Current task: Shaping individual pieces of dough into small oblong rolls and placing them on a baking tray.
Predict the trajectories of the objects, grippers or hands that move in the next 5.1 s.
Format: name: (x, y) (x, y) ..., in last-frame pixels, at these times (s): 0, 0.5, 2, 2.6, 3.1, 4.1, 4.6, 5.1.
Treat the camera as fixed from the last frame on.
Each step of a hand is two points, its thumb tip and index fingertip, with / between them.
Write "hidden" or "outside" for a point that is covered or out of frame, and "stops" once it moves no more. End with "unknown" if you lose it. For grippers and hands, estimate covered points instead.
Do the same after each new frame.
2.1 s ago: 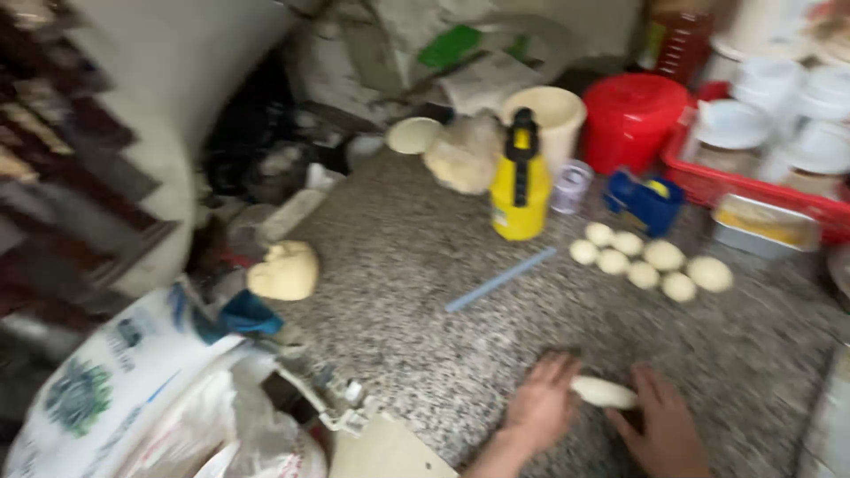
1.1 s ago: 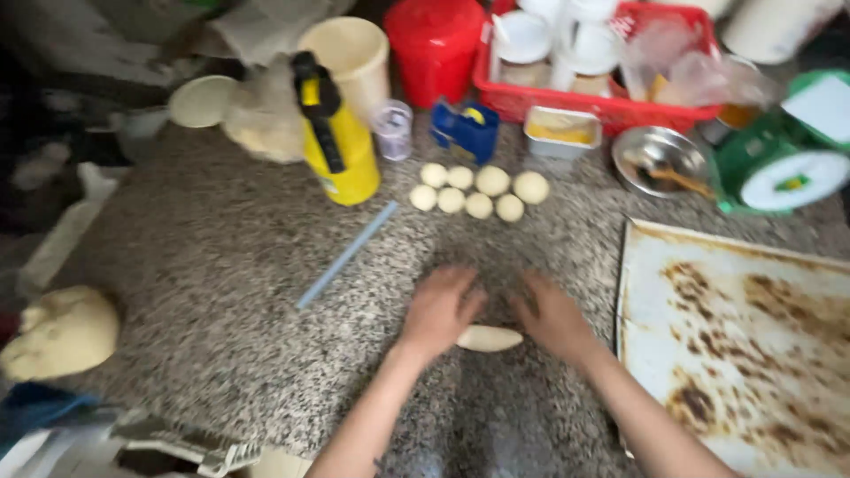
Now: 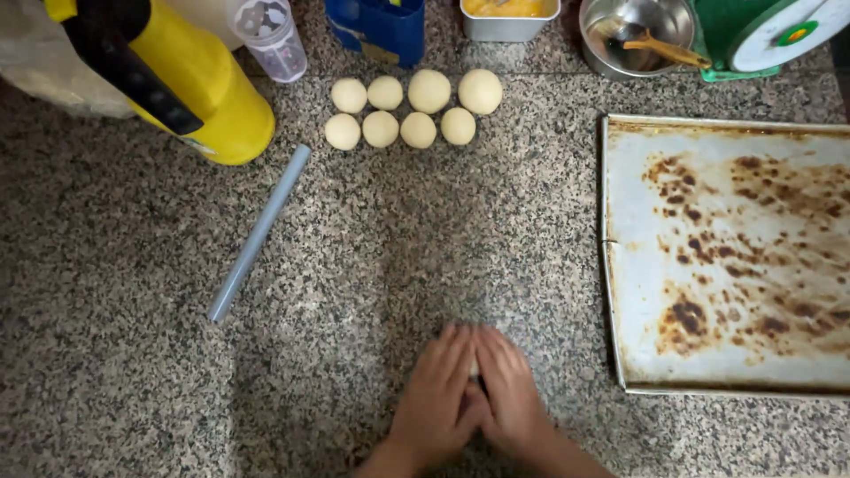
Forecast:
oblong dough roll: (474, 366) (471, 354) (457, 305) (467, 398) (515, 393) (666, 259) (667, 255) (688, 260)
left hand: (481, 391)/(473, 336) (481, 369)/(471, 317) (464, 255)/(445, 218) (451, 430)/(441, 359) (507, 421)/(503, 377) (688, 283)/(654, 247) (681, 279)/(649, 247) (699, 293)/(678, 257)
right hand: (471, 382)/(473, 336) (465, 353)/(466, 311) (457, 254)/(465, 222) (486, 423)/(490, 353) (528, 393)/(526, 370) (669, 257)/(651, 243) (698, 247)/(664, 218) (720, 244)/(689, 209)

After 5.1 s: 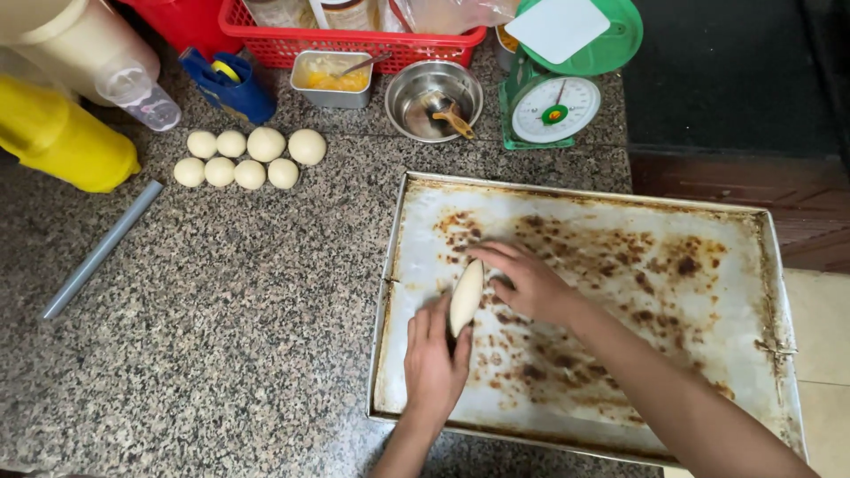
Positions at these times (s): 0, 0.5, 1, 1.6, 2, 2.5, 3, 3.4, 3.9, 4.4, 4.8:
piece of pale dough: (307, 146) (307, 146) (307, 146) (307, 146) (307, 146) (307, 146) (308, 145) (194, 200) (152, 262) (153, 268) (172, 243)
left hand: (466, 327)/(447, 292) (487, 313)/(465, 286) (471, 317)/(460, 304) (450, 373)/(458, 341) (268, 332)/(267, 304) (196, 279)/(200, 261) (195, 273)/(198, 259) (170, 208)/(204, 195) (115, 223)/(178, 233) (130, 219)/(174, 251) (183, 250)/(196, 229)
right hand: (502, 286)/(469, 252) (488, 290)/(471, 270) (514, 285)/(489, 256) (508, 287)/(487, 258) (397, 232)/(402, 200) (326, 149)/(345, 131) (308, 156)/(340, 139) (210, 196)/(235, 180) (169, 265)/(191, 245) (164, 272)/(179, 259) (171, 237)/(194, 226)

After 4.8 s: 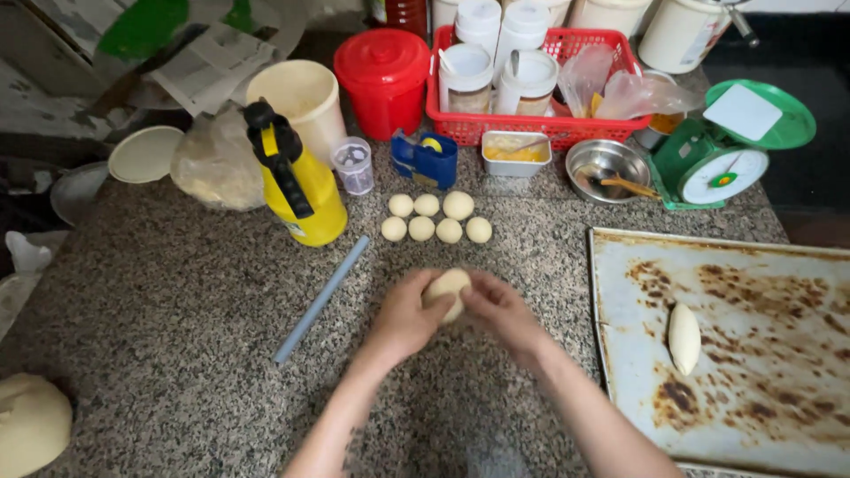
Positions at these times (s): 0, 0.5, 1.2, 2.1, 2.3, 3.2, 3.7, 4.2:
piece of pale dough: (448, 293) (443, 324) (449, 320) (450, 336) (449, 340) (449, 336) (448, 336) (445, 315)
gray-blue rolling pin: (321, 299) (321, 299) (449, 312) (449, 353) (453, 374) (449, 369) (360, 302) (343, 306)
left hand: (455, 300)/(449, 282) (347, 313)/(354, 296) (423, 322)/(427, 293) (431, 353)/(419, 323) (411, 394)/(429, 358) (429, 382)/(423, 348) (345, 343)/(347, 306) (450, 354)/(443, 320)
right hand: (454, 288)/(449, 279) (498, 297)/(490, 296) (474, 333)/(468, 310) (477, 348)/(491, 318) (485, 372)/(483, 355) (480, 368)/(490, 331) (470, 347)/(464, 301) (459, 356)/(447, 320)

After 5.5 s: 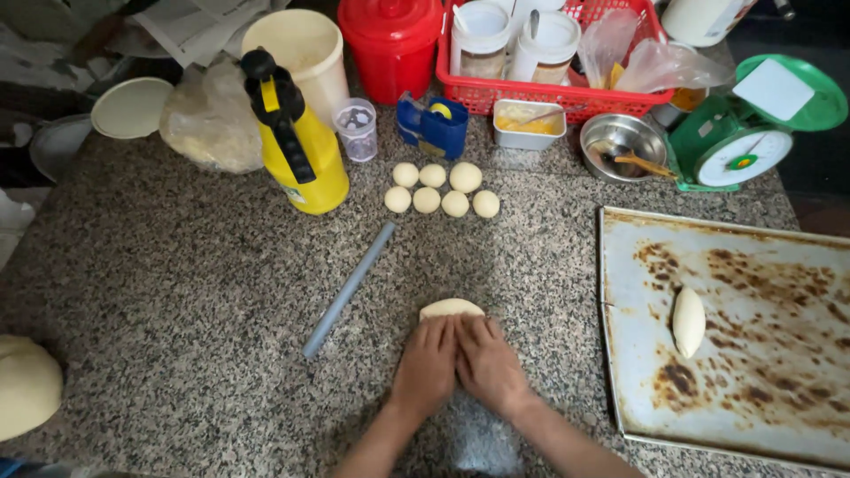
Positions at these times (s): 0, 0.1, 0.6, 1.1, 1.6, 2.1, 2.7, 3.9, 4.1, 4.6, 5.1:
piece of pale dough: (452, 311) (453, 313) (452, 315) (449, 321) (449, 329) (449, 332) (450, 338) (460, 340) (462, 370) (463, 342) (463, 317)
left hand: (457, 344)/(452, 317) (460, 354)/(455, 324) (456, 358)/(453, 326) (451, 357)/(448, 325) (451, 364)/(451, 345) (452, 379)/(451, 344) (448, 384)/(447, 349) (448, 272)/(444, 264) (464, 386)/(460, 351) (474, 283)/(467, 264) (475, 266)/(464, 242)
right hand: (457, 352)/(456, 320) (458, 357)/(460, 332) (461, 360)/(456, 324) (467, 359)/(461, 320) (462, 369)/(456, 340) (458, 381)/(453, 350) (463, 392)/(458, 350) (472, 282)/(479, 268) (461, 365)/(460, 341) (469, 280)/(481, 258) (476, 265)/(491, 245)

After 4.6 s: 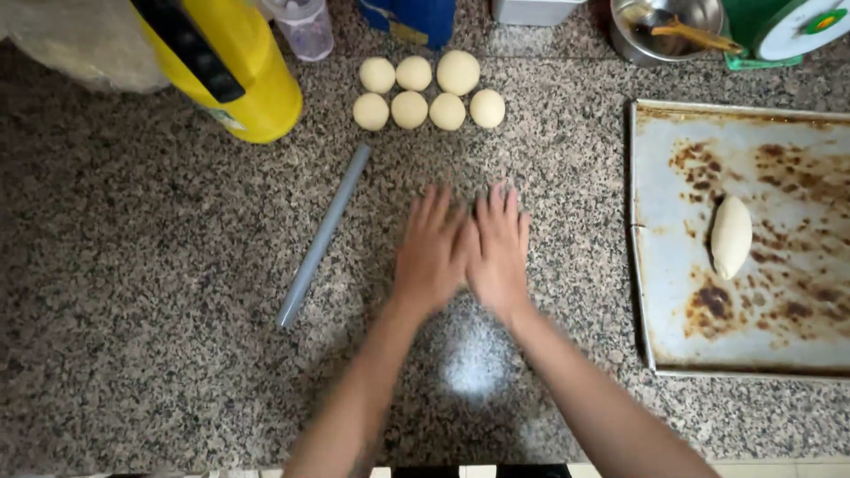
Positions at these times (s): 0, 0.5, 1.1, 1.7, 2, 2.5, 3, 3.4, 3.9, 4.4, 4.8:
piece of pale dough: (465, 298) (463, 268) (461, 273) (462, 277) (474, 359) (475, 357) (472, 365) (470, 371) (546, 376) (756, 340) (767, 280)
left hand: (474, 229)/(463, 202) (475, 208)/(458, 176) (473, 216)/(455, 187) (473, 225)/(454, 192) (493, 400)/(476, 332) (481, 382)/(473, 327) (470, 285)/(449, 246) (463, 408)/(447, 337) (563, 414)/(551, 362) (786, 380)/(776, 333) (828, 307)/(794, 278)
right hand: (467, 222)/(479, 193) (475, 205)/(491, 176) (466, 212)/(481, 182) (468, 218)/(480, 189) (468, 379)/(471, 327) (475, 371)/(472, 327) (465, 285)/(475, 248) (484, 408)/(485, 334) (570, 394)/(569, 358) (817, 348)/(805, 332) (792, 278)/(779, 264)

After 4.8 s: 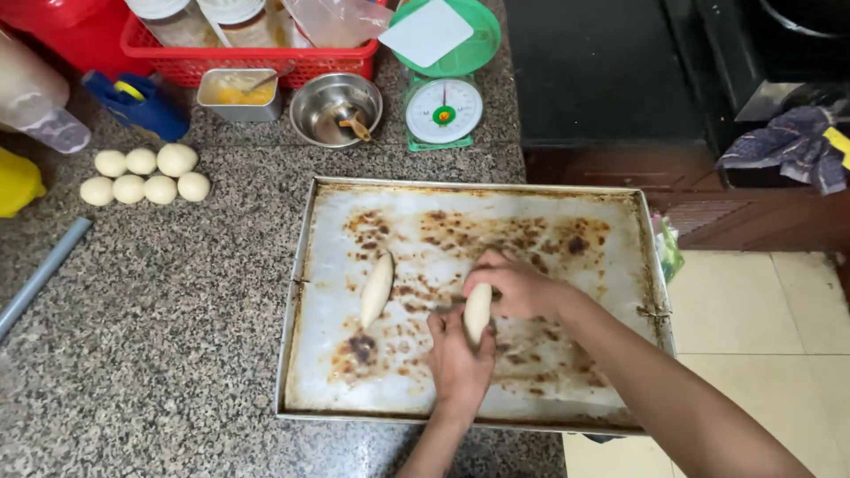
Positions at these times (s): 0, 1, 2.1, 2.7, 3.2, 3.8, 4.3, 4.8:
piece of pale dough: (478, 312) (475, 295) (500, 289) stops
round dough ball: (177, 159) (177, 159) (177, 159) (190, 156) (205, 161) (73, 213) (59, 258) (75, 273)
left hand: (486, 333)/(464, 307) (476, 330)/(463, 302) (143, 346)/(126, 314) (142, 295)/(147, 277) (150, 296)/(153, 275) (45, 188)/(107, 209) (15, 221)/(72, 243) (38, 231)/(80, 262)
right hand: (484, 309)/(470, 295) (510, 276)/(479, 250) (325, 228)/(317, 199) (205, 165)/(199, 139) (201, 174)/(214, 156) (63, 204)/(84, 194) (56, 261)/(85, 242) (78, 274)/(116, 264)

